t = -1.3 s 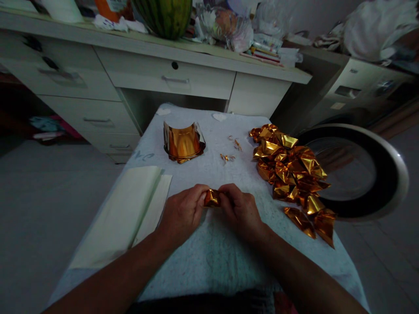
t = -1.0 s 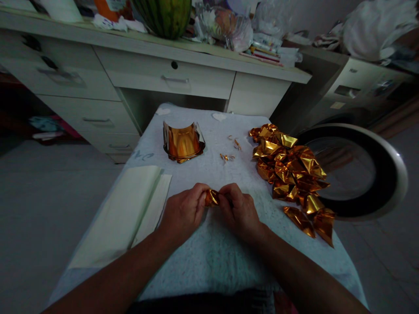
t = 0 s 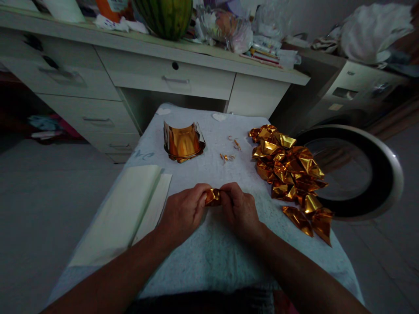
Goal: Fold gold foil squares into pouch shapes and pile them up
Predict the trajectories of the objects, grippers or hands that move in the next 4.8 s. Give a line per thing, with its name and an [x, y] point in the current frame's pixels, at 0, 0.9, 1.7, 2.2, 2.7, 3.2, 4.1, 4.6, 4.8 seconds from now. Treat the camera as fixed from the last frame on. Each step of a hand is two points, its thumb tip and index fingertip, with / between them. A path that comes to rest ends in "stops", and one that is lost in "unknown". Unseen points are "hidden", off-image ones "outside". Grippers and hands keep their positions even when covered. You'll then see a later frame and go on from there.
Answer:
folded gold foil pouch: [213, 196] [212, 195] [219, 187] [250, 164] [279, 170] [281, 179] hidden hidden hidden
folded pale paper sheets: [122, 215] [122, 215] [122, 215] [122, 215] [122, 215] [122, 215] [122, 215] [133, 206] [134, 205]
left hand: [205, 196]/[210, 192] [203, 193]/[208, 189] [199, 185]/[206, 184] [204, 189]/[206, 186] [204, 192]/[207, 188] [205, 194]/[207, 190] [192, 197]/[196, 197] [148, 200]/[138, 184] [145, 200]/[137, 184]
right hand: [223, 194]/[219, 195] [223, 195]/[220, 191] [233, 187]/[233, 189] [259, 177]/[260, 174] [283, 166]/[295, 165] [287, 169]/[299, 166] [223, 184]/[222, 185] [191, 157]/[184, 149] [190, 155]/[186, 148]

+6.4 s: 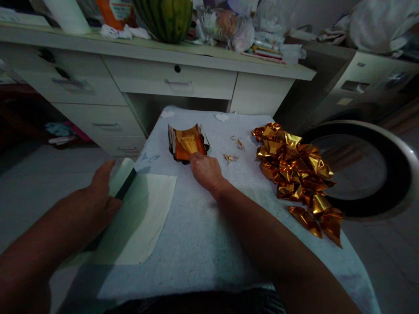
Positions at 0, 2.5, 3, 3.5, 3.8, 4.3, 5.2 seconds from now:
gold foil square with white backing: [188, 143] [188, 143] [188, 143] [188, 146] [197, 158] [209, 194] [213, 192]
folded pale paper sheets: [117, 211] hidden hidden [125, 212] [131, 214] [135, 217] [128, 216]
right hand: [194, 161]/[191, 163] [194, 161]/[191, 163] [193, 159]/[189, 158] [195, 159]/[191, 158] [209, 169]/[203, 167] [226, 190]/[218, 191] [228, 188]/[222, 177]

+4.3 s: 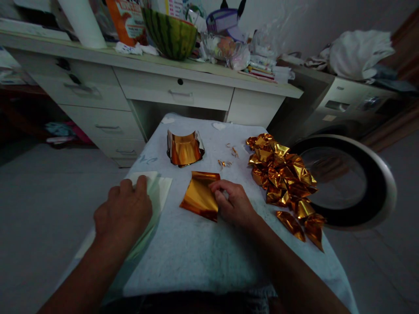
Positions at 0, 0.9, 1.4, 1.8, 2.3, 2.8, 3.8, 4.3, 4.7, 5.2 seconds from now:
gold foil square with white backing: [202, 195] [205, 195] [207, 195] [209, 196] [213, 195] [213, 194] [205, 192] [205, 197] stops
left hand: [147, 189]/[144, 183] [177, 193]/[181, 183] [195, 193]/[198, 177] [197, 194]/[193, 169] [198, 194]/[201, 183] [199, 198]/[204, 186] [199, 198]/[193, 180] unknown
right hand: [217, 193]/[211, 194] [220, 192]/[215, 181] unknown

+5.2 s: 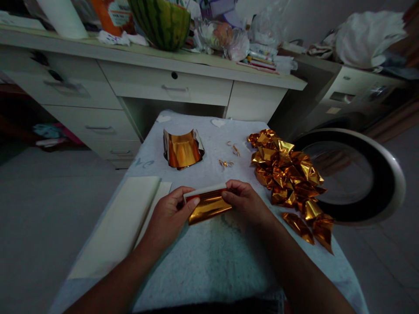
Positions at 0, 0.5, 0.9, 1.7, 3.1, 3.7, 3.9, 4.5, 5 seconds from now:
left hand: [200, 199]/[199, 196] [199, 198]/[198, 202] [198, 198]/[198, 205] [199, 198]/[199, 205] [200, 199]/[200, 203] [196, 205]/[197, 209] [196, 204]/[197, 202] [196, 203]/[203, 200] [203, 216]/[206, 214]
right hand: [221, 193]/[225, 197] [222, 192]/[223, 194] [222, 192]/[224, 196] [223, 190]/[224, 196] [225, 194]/[224, 202] [223, 197]/[224, 203] [223, 197]/[224, 202] [223, 196]/[225, 197] [220, 198]/[215, 202]

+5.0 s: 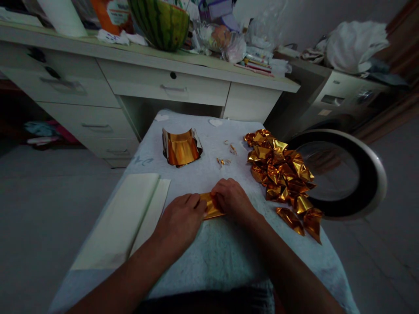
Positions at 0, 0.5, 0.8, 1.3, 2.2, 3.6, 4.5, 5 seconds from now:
left hand: [201, 211]/[204, 210] [210, 244]/[211, 214] [203, 250]/[209, 217] [196, 246]/[200, 228] [190, 235]/[195, 231] [201, 216]/[203, 219] [198, 212]/[196, 218] [196, 210]/[192, 215]
right hand: [217, 194]/[212, 198] [211, 203]/[213, 198] [212, 205]/[213, 200] [204, 210]/[212, 197] [218, 215]/[217, 191] [217, 214]/[215, 213] [221, 207]/[221, 210] [220, 207]/[222, 210]

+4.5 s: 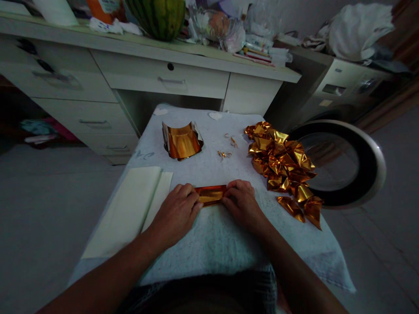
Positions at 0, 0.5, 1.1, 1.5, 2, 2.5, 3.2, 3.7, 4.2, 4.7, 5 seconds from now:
left hand: [201, 202]/[199, 208] [199, 201]/[196, 206] [199, 202]/[195, 206] [199, 202]/[194, 206] [199, 201]/[196, 204] [199, 202]/[195, 204] [200, 201]/[195, 204] [197, 202]/[197, 203] [192, 204]/[195, 205] stops
right hand: [224, 198]/[224, 201] [223, 198]/[225, 200] [221, 198]/[226, 200] [221, 198]/[228, 201] [222, 196]/[227, 201] [223, 201]/[226, 197] [223, 198]/[226, 201] [224, 197]/[225, 197] [209, 202]/[214, 198] [200, 204]/[214, 196] [203, 203]/[215, 195]

